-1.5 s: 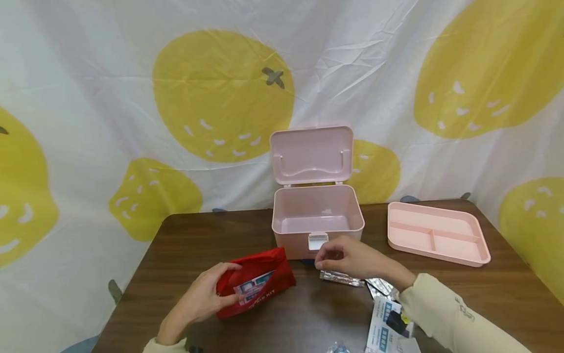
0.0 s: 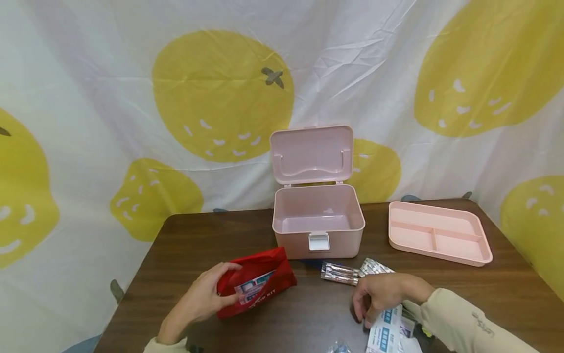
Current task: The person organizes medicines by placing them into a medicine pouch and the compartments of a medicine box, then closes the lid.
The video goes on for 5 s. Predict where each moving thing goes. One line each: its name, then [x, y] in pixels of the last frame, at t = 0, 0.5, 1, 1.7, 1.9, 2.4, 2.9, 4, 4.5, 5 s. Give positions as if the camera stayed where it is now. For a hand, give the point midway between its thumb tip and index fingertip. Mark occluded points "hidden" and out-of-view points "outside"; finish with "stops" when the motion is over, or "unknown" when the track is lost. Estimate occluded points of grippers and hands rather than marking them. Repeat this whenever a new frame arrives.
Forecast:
red first aid pouch: [256, 282] [255, 283] [255, 283] [255, 283] [255, 282] [255, 283] [255, 286] [243, 286] stops
white and blue alcohol pad packets: [385, 329] [386, 330] [382, 323] [355, 298] [339, 288] [288, 261] [254, 263] [245, 286] [246, 288] hidden
right hand: [363, 314] [370, 320] [367, 311] [345, 282] [330, 272] [285, 250] [257, 254] [252, 273] [252, 276] [250, 278]

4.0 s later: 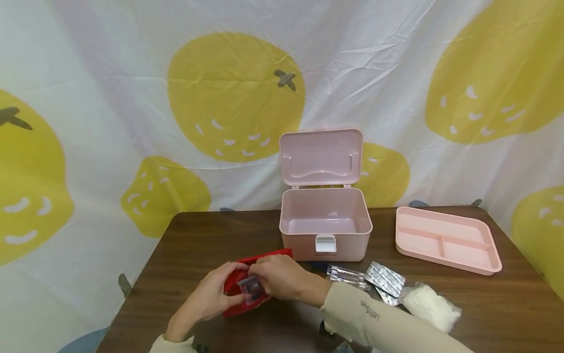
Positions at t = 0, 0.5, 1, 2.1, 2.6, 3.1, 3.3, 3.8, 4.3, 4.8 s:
red first aid pouch: [249, 285] [249, 285] [247, 284] [249, 284] [260, 282] stops
white and blue alcohol pad packets: [252, 285] [252, 287] hidden [252, 288] [263, 284] stops
white dressing packet with purple stripe: [406, 338] [406, 338] [406, 338] [406, 338] [406, 338] [406, 338] [406, 338] [406, 338] [400, 333] [391, 331]
right hand: [258, 272] [258, 276] [256, 278] [261, 275] [293, 274] [329, 278] [343, 281] [362, 314] [375, 332] [367, 320]

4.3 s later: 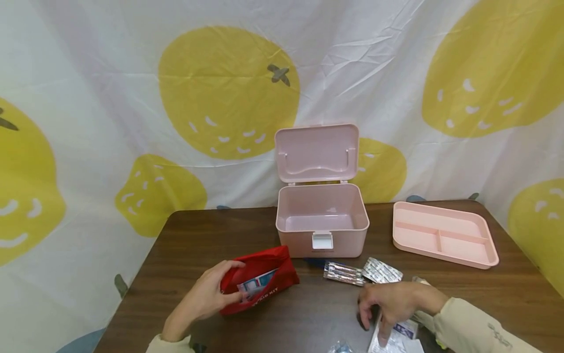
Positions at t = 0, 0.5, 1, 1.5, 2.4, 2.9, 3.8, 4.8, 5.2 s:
red first aid pouch: [258, 280] [258, 281] [258, 281] [258, 281] [258, 281] [259, 283] [258, 290] [245, 286] [245, 284]
white dressing packet with purple stripe: [393, 334] [382, 332] [372, 317] [358, 299] [318, 285] [281, 256] [247, 271] [242, 280] [242, 283]
right hand: [373, 328] [364, 316] [358, 295] [346, 277] [314, 266] [281, 239] [250, 254] [246, 269] [248, 273]

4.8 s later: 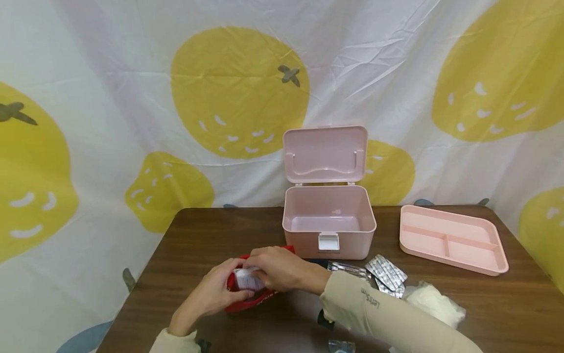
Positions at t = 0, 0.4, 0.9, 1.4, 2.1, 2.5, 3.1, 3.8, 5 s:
red first aid pouch: [251, 284] [251, 282] [250, 280] [251, 280] [252, 280] [262, 279] stops
white dressing packet with purple stripe: [249, 278] [249, 281] [250, 284] [250, 284] [254, 282] [261, 280] stops
right hand: [253, 267] [254, 271] [260, 274] [264, 275] [261, 274] [278, 262] [341, 273] [377, 294] [399, 337]

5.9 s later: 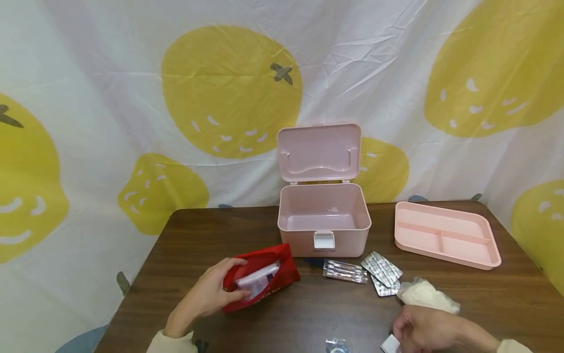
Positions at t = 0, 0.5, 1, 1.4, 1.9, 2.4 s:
white adhesive bandage strips: [392, 345] [390, 341] [375, 318] [354, 292] [320, 265] hidden
right hand: [403, 343] [387, 326] [370, 297] [350, 274] [322, 252] unknown

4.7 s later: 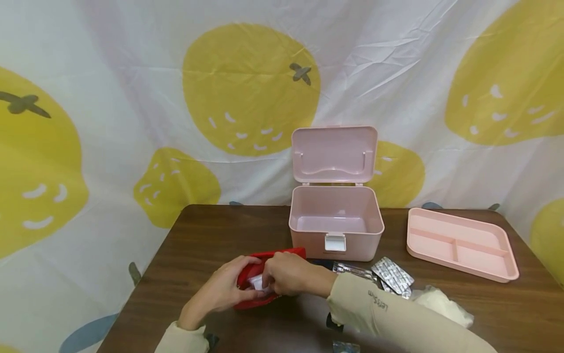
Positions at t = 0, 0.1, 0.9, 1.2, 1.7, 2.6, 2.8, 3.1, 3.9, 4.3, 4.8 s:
red first aid pouch: [261, 280] [261, 280] [261, 279] [261, 279] [268, 280] [273, 278] stops
white adhesive bandage strips: [257, 282] [257, 283] [259, 283] [259, 284] [272, 286] stops
right hand: [270, 282] [271, 284] [274, 288] [274, 285] [290, 272] [346, 292] [357, 301] [369, 319] outside outside [381, 350]

